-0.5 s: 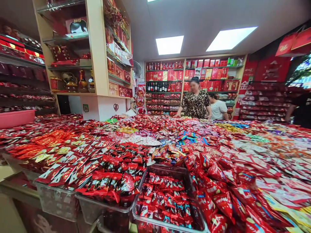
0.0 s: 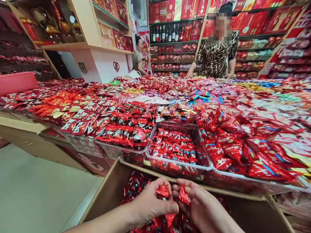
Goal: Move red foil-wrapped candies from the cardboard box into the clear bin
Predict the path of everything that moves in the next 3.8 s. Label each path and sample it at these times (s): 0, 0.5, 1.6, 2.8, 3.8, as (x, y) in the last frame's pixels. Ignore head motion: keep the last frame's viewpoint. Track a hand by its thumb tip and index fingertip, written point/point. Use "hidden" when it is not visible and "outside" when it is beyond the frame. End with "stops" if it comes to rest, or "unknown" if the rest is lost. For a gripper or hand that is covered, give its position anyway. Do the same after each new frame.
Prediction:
small bunch of red foil-wrapped candies: (164, 193) (163, 196) (157, 192) (158, 180) (167, 188)
left hand: (179, 210)/(170, 197) (170, 207)/(167, 198) (169, 204)/(166, 196) (163, 184)/(167, 195) (161, 185)/(164, 197)
right hand: (185, 186)/(179, 185) (187, 183)/(187, 183) unknown

